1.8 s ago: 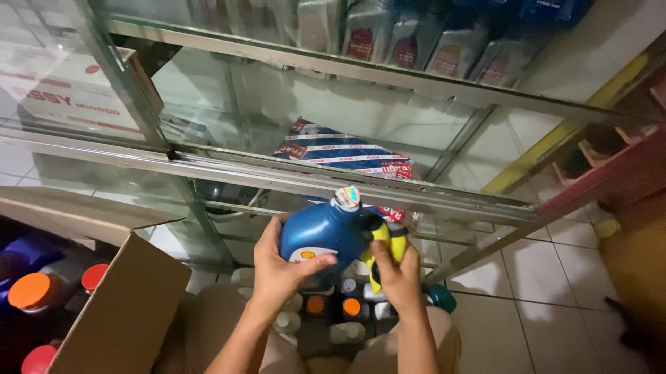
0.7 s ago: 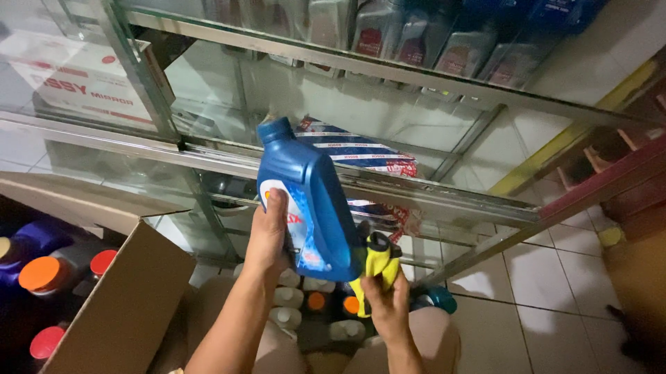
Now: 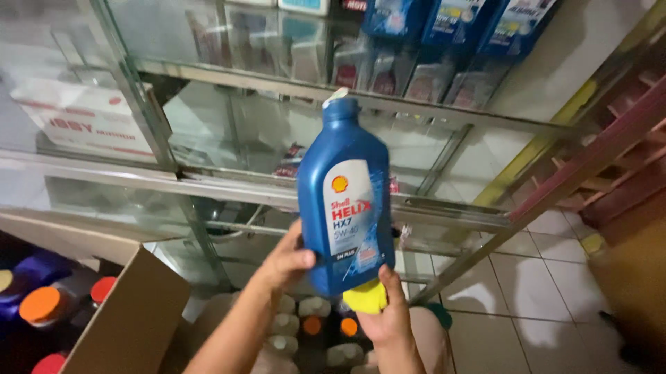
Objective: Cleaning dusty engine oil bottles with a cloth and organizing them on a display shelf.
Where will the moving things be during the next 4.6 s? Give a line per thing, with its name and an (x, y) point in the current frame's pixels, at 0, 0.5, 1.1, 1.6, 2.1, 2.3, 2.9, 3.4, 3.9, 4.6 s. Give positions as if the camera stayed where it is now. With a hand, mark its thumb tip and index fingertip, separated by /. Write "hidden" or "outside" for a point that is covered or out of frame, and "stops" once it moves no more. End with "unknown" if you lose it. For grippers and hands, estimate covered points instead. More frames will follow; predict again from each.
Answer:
blue Shell Helix oil bottle: (344, 199) (319, 189) (335, 196) (340, 163) (329, 173) (321, 175) (315, 202) (302, 190) (291, 190) (299, 170)
yellow and gray cloth: (365, 296) (409, 250) (328, 243) (338, 219) (370, 187) (369, 224) (394, 203) (370, 206) (366, 194) (377, 203)
left hand: (312, 259)/(326, 205) (297, 238)/(325, 210) (296, 220)/(331, 227) (303, 187)/(332, 194) (290, 183)/(330, 185) (276, 188)/(319, 184) (293, 221)/(329, 192) (292, 205)/(313, 187) (326, 209)/(321, 186) (314, 212)/(320, 182)
right hand: (387, 268)/(365, 244) (398, 256)/(407, 235) (311, 261)/(309, 229) (320, 239)/(326, 205) (353, 192)/(361, 166) (360, 239)/(363, 210) (385, 213)/(396, 190) (365, 206)/(370, 179) (356, 192)/(359, 168) (370, 202)/(372, 183)

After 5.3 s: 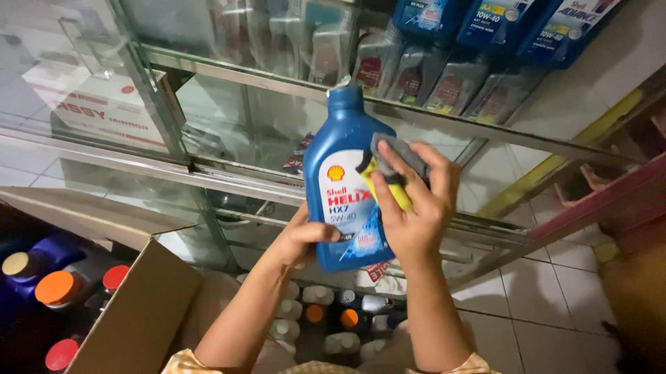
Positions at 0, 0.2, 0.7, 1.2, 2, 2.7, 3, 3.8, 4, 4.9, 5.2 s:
blue Shell Helix oil bottle: (349, 185) (340, 166) (356, 191) (355, 211) (355, 222) (351, 206) (351, 217) (341, 213) (336, 217) (336, 221) (339, 213)
yellow and gray cloth: (391, 171) (360, 202) (395, 198) (391, 211) (388, 217) (386, 199) (387, 232) (386, 256) (376, 259) (368, 251) (426, 219)
left hand: (330, 238)/(349, 197) (322, 219)/(338, 185) (331, 233)/(347, 199) (335, 256)/(352, 221) (333, 264)/(349, 230) (335, 250)/(345, 216) (328, 258)/(348, 225) (329, 232)/(326, 194) (324, 223)/(322, 203) (317, 209)/(324, 206) (329, 215)/(318, 193)
right hand: (372, 178)/(384, 155) (353, 209)/(352, 178) (391, 205)/(404, 172) (386, 227)/(379, 193) (380, 224)/(382, 194) (374, 206)/(385, 180) (378, 233)/(393, 209) (358, 258)/(375, 249) (348, 263)/(378, 233) (352, 253)/(373, 225) (437, 209)/(431, 206)

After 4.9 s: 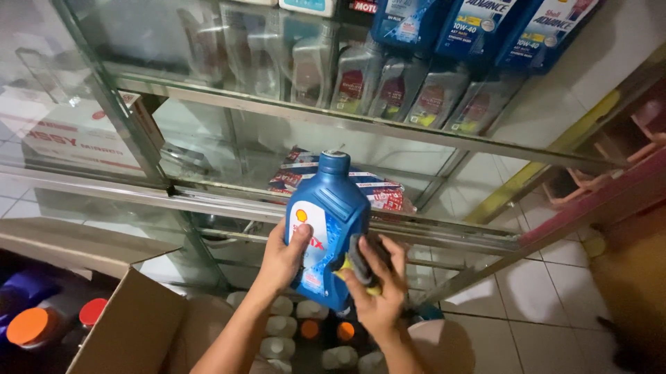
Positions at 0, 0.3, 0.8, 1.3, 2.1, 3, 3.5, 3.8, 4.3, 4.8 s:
blue Shell Helix oil bottle: (325, 234) (326, 226) (333, 240) (334, 240) (336, 233) (325, 221) (330, 235) (323, 218) (339, 232) (335, 231)
yellow and gray cloth: (358, 267) (417, 229) (406, 234) (399, 216) (376, 219) (384, 274) (383, 246) (369, 269) (384, 239) (376, 247)
left hand: (304, 223)/(312, 219) (316, 229)/(305, 206) (336, 262)/(309, 221) (342, 262)/(309, 220) (349, 256)/(311, 213) (299, 215)/(318, 219) (311, 228)/(318, 223) (307, 217)/(309, 212) (332, 241)/(317, 227) (329, 245)/(311, 224)
right hand: (342, 269)/(361, 239) (427, 218)/(421, 215) (378, 233)/(390, 215) (361, 229)/(379, 186) (358, 235)/(373, 206) (380, 267)/(375, 262) (371, 247)/(369, 243) (353, 283)/(372, 257) (385, 254)/(391, 219) (372, 263)/(368, 230)

